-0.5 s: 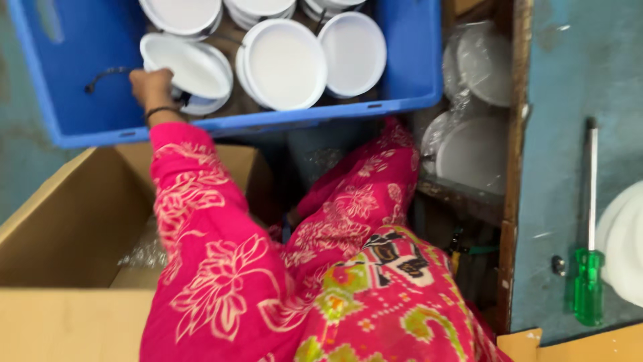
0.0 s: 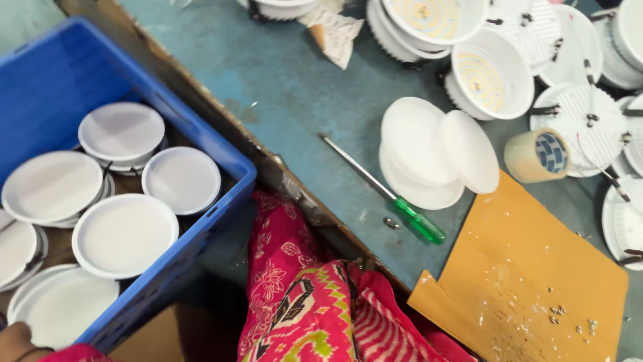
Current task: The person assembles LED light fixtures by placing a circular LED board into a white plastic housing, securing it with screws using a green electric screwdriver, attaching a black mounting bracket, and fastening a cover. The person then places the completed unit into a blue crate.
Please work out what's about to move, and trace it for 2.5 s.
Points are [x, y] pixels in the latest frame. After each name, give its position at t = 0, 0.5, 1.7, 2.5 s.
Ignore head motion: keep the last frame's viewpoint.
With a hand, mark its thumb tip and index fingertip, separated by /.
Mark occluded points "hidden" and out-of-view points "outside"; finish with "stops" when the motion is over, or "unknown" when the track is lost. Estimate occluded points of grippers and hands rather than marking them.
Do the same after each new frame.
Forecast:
open white housing with LED board: [489, 74] [489, 74] [497, 105] [493, 245]
right hand: [622, 219]/[628, 196] outside outside/[631, 262] outside

